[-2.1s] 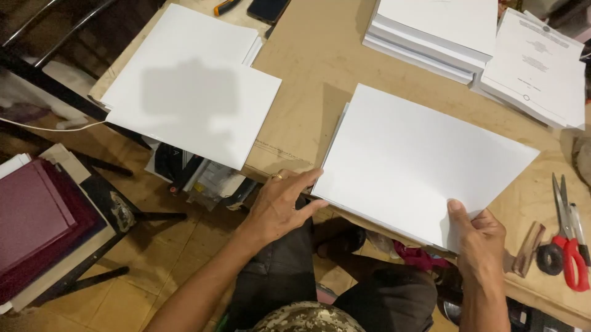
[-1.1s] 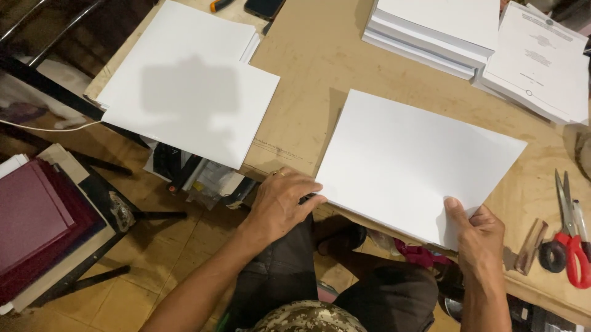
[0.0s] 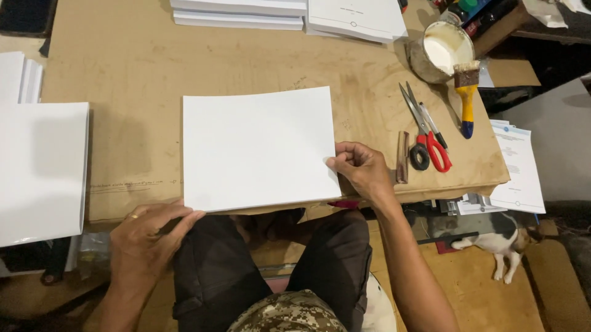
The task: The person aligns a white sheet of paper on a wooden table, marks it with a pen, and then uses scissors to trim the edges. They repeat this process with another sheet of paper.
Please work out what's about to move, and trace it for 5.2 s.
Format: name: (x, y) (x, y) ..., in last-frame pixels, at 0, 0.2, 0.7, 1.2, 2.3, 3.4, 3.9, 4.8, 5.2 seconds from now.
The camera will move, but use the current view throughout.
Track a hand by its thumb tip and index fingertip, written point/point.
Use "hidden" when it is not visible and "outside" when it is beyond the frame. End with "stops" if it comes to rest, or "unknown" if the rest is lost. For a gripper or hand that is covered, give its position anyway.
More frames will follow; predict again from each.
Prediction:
white paper booklet: (260, 150) (260, 151) (260, 150) (260, 151) (258, 150) (255, 139) (257, 140) (252, 143) (256, 145)
left hand: (200, 218)/(190, 212) (199, 217)/(189, 212) (197, 219)/(192, 211) (199, 219)/(188, 207) (196, 218)/(195, 209) (251, 201)/(254, 190) (237, 202)/(250, 198) (196, 208)/(193, 203) (200, 210)/(199, 204)
right hand: (329, 160)/(332, 151) (329, 160)/(333, 151) (327, 162)/(333, 154) (329, 161)/(333, 153) (336, 199)/(333, 191) (327, 197)/(328, 187) (312, 194)/(307, 190) (296, 203)/(302, 191) (222, 213)/(216, 207)

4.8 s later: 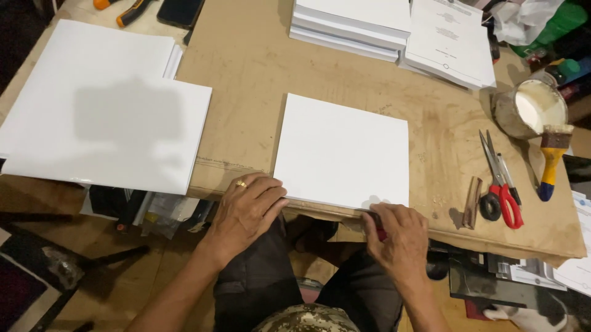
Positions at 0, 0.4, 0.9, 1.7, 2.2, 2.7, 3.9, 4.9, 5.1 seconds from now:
brown flat creasing stick: (472, 202) (472, 202) (472, 202) (472, 202) (472, 202) (471, 188) (358, 204) (300, 195) (275, 191)
left hand: (284, 200)/(284, 194) (285, 201)/(286, 197) (284, 197)/(289, 196) (279, 201)/(281, 193) (278, 189)/(276, 188) (288, 179)/(291, 164) (279, 195)/(290, 140) (274, 198)/(286, 137) (265, 207)/(286, 136)
right hand: (364, 219)/(373, 209) (300, 210)/(295, 203) (364, 214)/(353, 206) (433, 224)/(428, 219) (522, 176)/(516, 177) (470, 187)/(476, 186) (358, 231)/(359, 198) (296, 231)/(300, 190) (275, 221)/(282, 187)

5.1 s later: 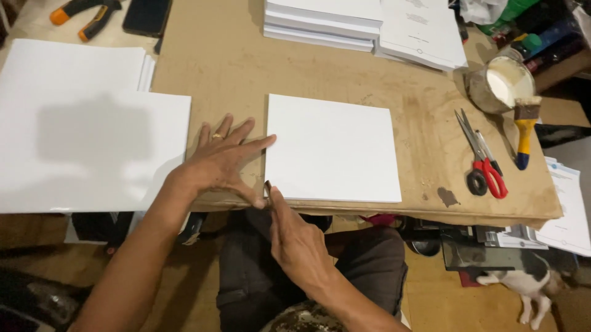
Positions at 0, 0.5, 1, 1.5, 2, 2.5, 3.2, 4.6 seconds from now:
white paper booklet: (331, 148) (326, 153) (323, 152) (316, 150) (324, 167) (331, 169) (325, 170) (331, 161)
white pen with black grip: (489, 152) (489, 152) (489, 152) (504, 136) (473, 137) (366, 148) (373, 144) (459, 135)
brown flat creasing stick: (269, 193) (397, 199) (426, 155) (426, 149) stops
left hand: (262, 211)/(273, 137) (271, 204)/(275, 139) (309, 163)/(301, 119) (382, 103)/(370, 103) (395, 167)/(396, 169) (361, 232)/(377, 215) (361, 225)/(377, 214) (372, 215)/(390, 207)
right hand: (273, 223)/(276, 189) (395, 217)/(401, 193) (461, 163)/(466, 145) (501, 157)/(510, 138) (461, 134)/(447, 126) (347, 154)/(342, 158) (354, 151)/(350, 158) (499, 173)/(492, 181)

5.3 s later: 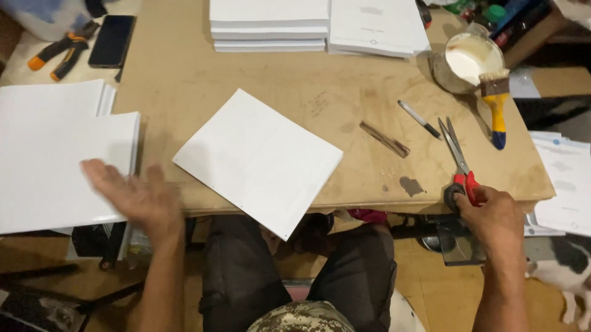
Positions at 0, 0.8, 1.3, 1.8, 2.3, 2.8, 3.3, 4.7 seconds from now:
white paper booklet: (260, 161) (295, 191) (297, 193) (271, 174) (276, 184) (276, 190) (281, 186) (292, 200)
red and black scissors: (463, 172) (382, 285) (381, 285) (380, 281) (372, 293) (374, 288) (370, 280) (369, 312)
left hand: (156, 171)/(82, 167) (340, 249)/(337, 244) (348, 247)/(334, 224) (227, 240)/(236, 240) (313, 246)/(311, 246) (306, 254)/(302, 267) (228, 225)/(238, 218) (343, 255)/(335, 244)
right hand: (458, 196)/(469, 196) (353, 303)/(358, 308) (359, 298)/(361, 307) (355, 298)/(360, 306) (351, 308)/(357, 315) (355, 306)/(358, 311) (348, 297)/(348, 296) outside

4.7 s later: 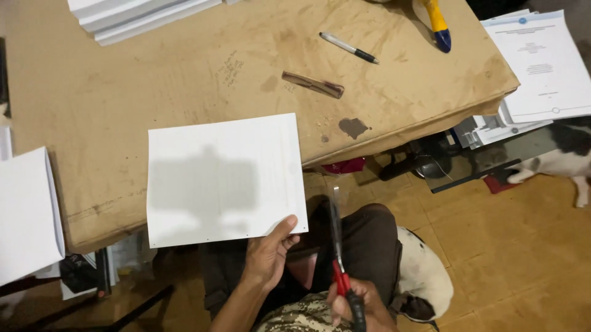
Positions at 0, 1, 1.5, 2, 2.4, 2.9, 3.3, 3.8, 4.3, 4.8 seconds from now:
white paper booklet: (225, 181) (232, 181) (233, 181) (233, 181) (231, 182) (234, 203) (235, 203) (235, 208) (234, 214) (233, 213)
red and black scissors: (340, 267) (322, 265) (322, 266) (321, 263) (326, 272) (322, 265) (323, 264) (323, 266) stops
left hand: (295, 220)/(287, 211) (301, 220)/(297, 217) (303, 219)/(295, 212) (303, 219)/(293, 207) (274, 215)/(274, 215) (276, 236)/(266, 224) (277, 235)/(268, 224) (277, 241)/(261, 227) (276, 246)/(258, 231) (277, 248)/(248, 228)
right hand: (334, 298)/(330, 305) (322, 288)/(311, 302) (309, 288)/(319, 306) (309, 292)/(326, 306) (328, 298)/(332, 305) (312, 292)/(333, 305) (312, 291)/(332, 306) (317, 288)/(303, 274) (304, 288)/(324, 300) (304, 288)/(305, 288)

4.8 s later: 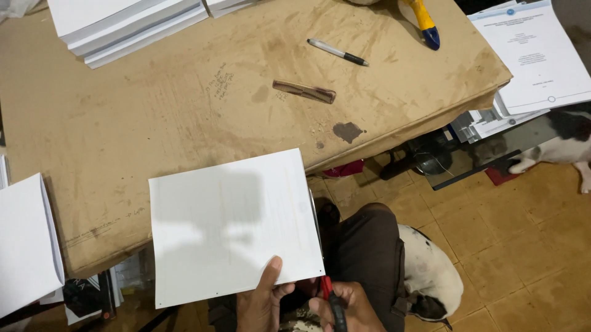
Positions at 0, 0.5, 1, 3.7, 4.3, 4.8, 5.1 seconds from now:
white paper booklet: (234, 228) (233, 230) (233, 229) hidden hidden (234, 252) (227, 211)
red and black scissors: (325, 277) (326, 275) (326, 275) (319, 267) (319, 265) (321, 265) (334, 257)
right hand: (311, 298)/(311, 298) (312, 292)/(312, 295) (309, 292)/(325, 308) (300, 298)/(296, 283) (296, 287)/(293, 279) (302, 285)/(295, 274) (321, 277)/(325, 288)

